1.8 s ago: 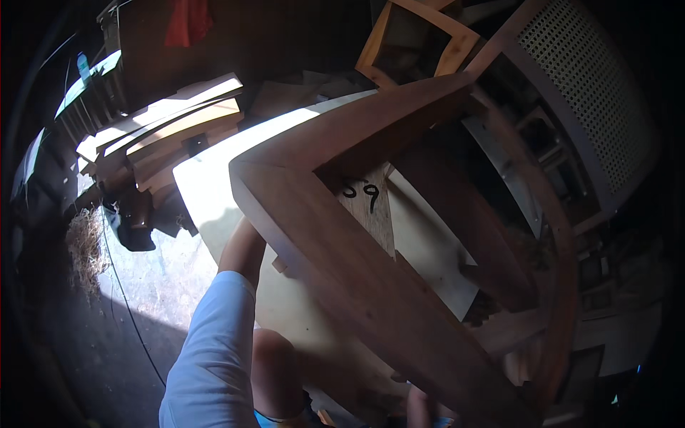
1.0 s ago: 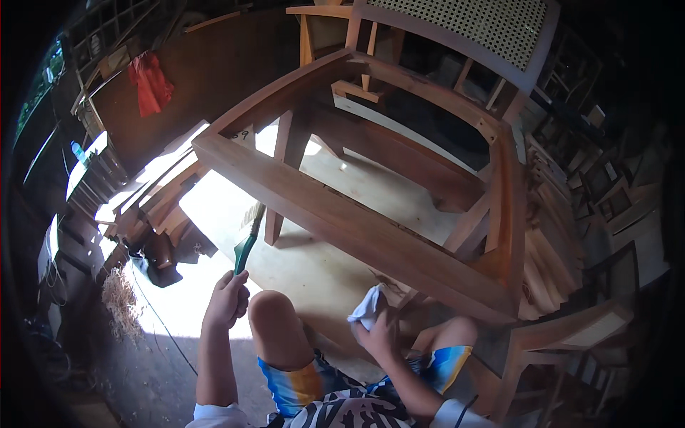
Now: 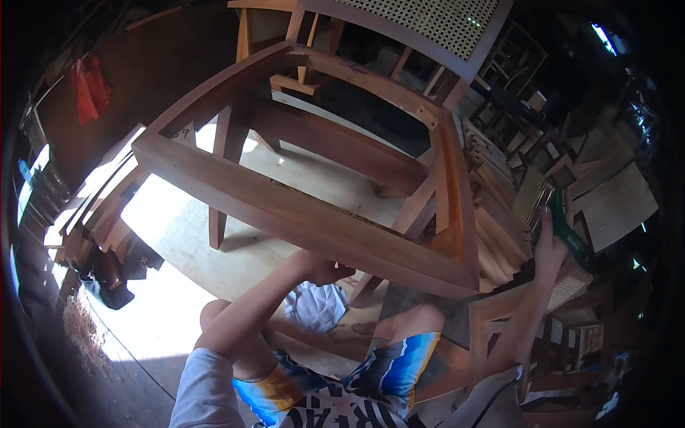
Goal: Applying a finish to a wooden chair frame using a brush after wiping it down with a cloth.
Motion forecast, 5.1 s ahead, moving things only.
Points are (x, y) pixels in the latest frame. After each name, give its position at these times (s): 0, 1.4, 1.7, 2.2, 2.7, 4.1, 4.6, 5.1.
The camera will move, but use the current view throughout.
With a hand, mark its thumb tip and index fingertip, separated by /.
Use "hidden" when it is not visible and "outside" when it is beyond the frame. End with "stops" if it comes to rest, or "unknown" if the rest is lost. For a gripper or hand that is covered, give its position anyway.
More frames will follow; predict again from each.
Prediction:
green-handled paintbrush: (557, 214) (444, 67) (439, 70) (422, 72) (435, 94) (417, 60) (366, 50) (310, 42)
left hand: (352, 272)/(351, 264) (326, 253)/(330, 247) (336, 260)/(341, 238) (335, 256)/(341, 233) unknown
right hand: (544, 211)/(556, 193) (428, 73)/(426, 64) (427, 78)/(430, 68) (421, 62)/(416, 74) (435, 97)/(434, 89) (408, 72)/(409, 69) (361, 62)/(366, 51) (304, 47)/(302, 37)

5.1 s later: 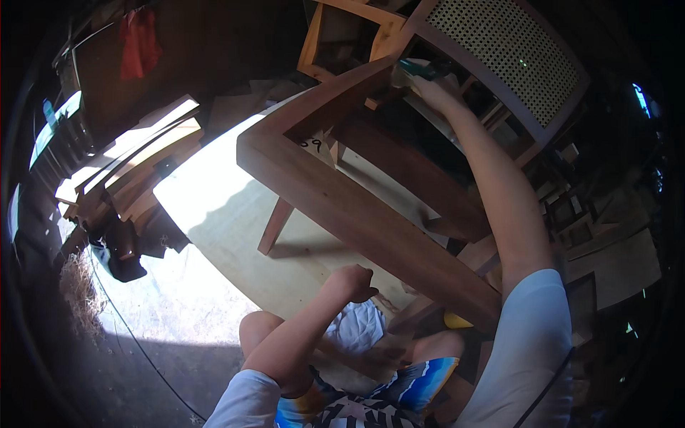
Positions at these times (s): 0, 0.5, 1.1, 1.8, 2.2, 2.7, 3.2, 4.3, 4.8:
green-handled paintbrush: (417, 72) (430, 54) (399, 59) (358, 79) (380, 94) (396, 114) (429, 143) (541, 245) (566, 258)
left hand: (374, 290)/(366, 279) (375, 285)/(373, 266) (373, 285)/(370, 269) (357, 291)/(342, 280) (362, 288)/(353, 283) (365, 289)/(351, 284) (359, 298)/(345, 284) (367, 294)/(375, 274) (369, 296)/(377, 275)
right hand: (412, 76)/(408, 63) (422, 66)/(413, 57) (397, 77)/(390, 70) (374, 89)/(362, 91) (409, 103)/(400, 106) (432, 125)/(424, 122) (423, 138)/(416, 134) (546, 265)/(527, 245) (569, 251)/(562, 240)

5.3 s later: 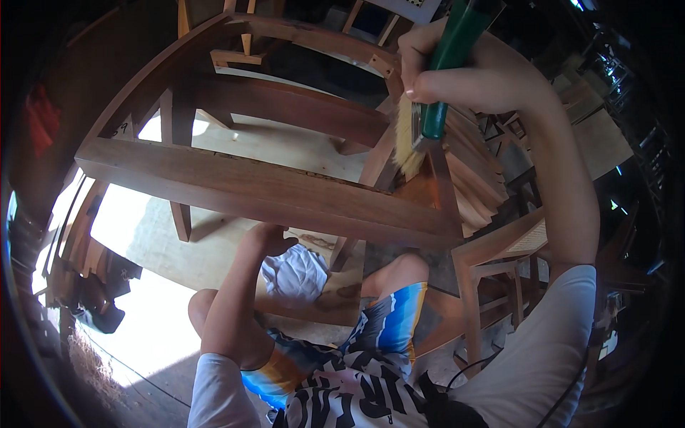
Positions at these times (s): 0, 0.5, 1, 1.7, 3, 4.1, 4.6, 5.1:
green-handled paintbrush: (430, 107) (433, 53) (439, 64) (404, 205) hidden (341, 211) stops
white cloth: (294, 272) (294, 272) (294, 272) (286, 275) (323, 177) (351, 202) (369, 191) (379, 98)
left hand: (295, 243)/(290, 224) (294, 241)/(288, 225) (295, 245)/(285, 233) (300, 288)/(303, 265) (382, 217)/(353, 181) (391, 232)/(370, 188) (337, 247)/(314, 194) (328, 186)/(299, 168)
right hand: (416, 100)/(434, 92) (410, 62)/(429, 56) (420, 60)/(434, 55) (383, 195)/(378, 210) (351, 192)/(344, 206) (428, 221)/(425, 192) (349, 330)/(347, 203) (390, 98)/(381, 96)

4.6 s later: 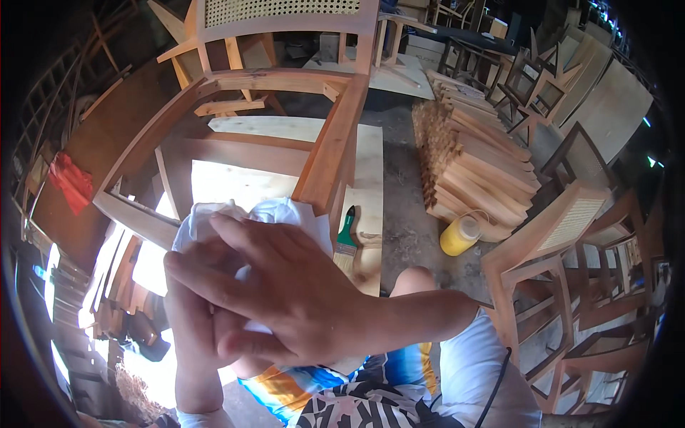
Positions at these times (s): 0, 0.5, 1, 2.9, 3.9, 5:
white cloth: (255, 238) (316, 129) (327, 102) (325, 152) (341, 177) (339, 209)
left hand: (222, 287)/(204, 248) (214, 240)/(215, 225) (236, 241)/(227, 244) (184, 256)/(185, 246) (190, 249)/(194, 241) (187, 250)/(191, 239)
right hand: (222, 349)/(176, 260) (326, 125)/(320, 125) (344, 102)/(334, 99) (329, 159)/(341, 134) (329, 175)/(343, 158) (328, 196)/(321, 188)

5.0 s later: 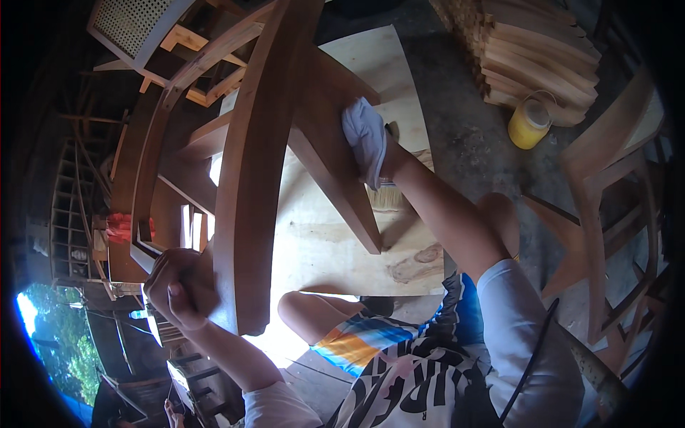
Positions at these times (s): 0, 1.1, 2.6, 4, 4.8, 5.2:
white cloth: (365, 139) (326, 134) (352, 137) (370, 84) (358, 83) (331, 100)
right hand: (347, 128)/(336, 123) (318, 163)/(328, 114) (327, 168)/(344, 128) (349, 75)/(355, 76) (343, 85)/(346, 75) (319, 137)/(317, 95)

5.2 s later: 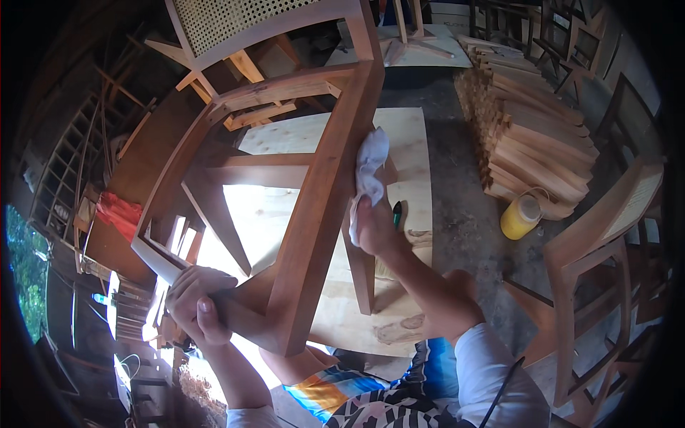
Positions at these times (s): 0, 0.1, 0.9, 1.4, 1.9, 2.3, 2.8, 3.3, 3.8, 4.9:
white cloth: (368, 177) (340, 207) (307, 256) (283, 325) (283, 336) (281, 280) (277, 293) (299, 231) (285, 248) (307, 205)
left hand: (203, 301)/(223, 282) (199, 303)/(219, 284) (199, 300)/(220, 281) (205, 294)/(224, 282) (206, 292)/(225, 281) (210, 288)/(225, 282) (213, 292)/(224, 284) (255, 282)/(251, 282) (265, 300)/(256, 287) (261, 287)/(254, 285)
right hand: (353, 206)/(354, 167) (324, 242)/(326, 194) (296, 290)/(290, 254) (298, 373)/(269, 358) (292, 377)/(269, 359) (287, 337)/(278, 294) (277, 336)/(270, 288) (319, 277)/(298, 221) (286, 294)/(279, 246) (302, 246)/(301, 196)

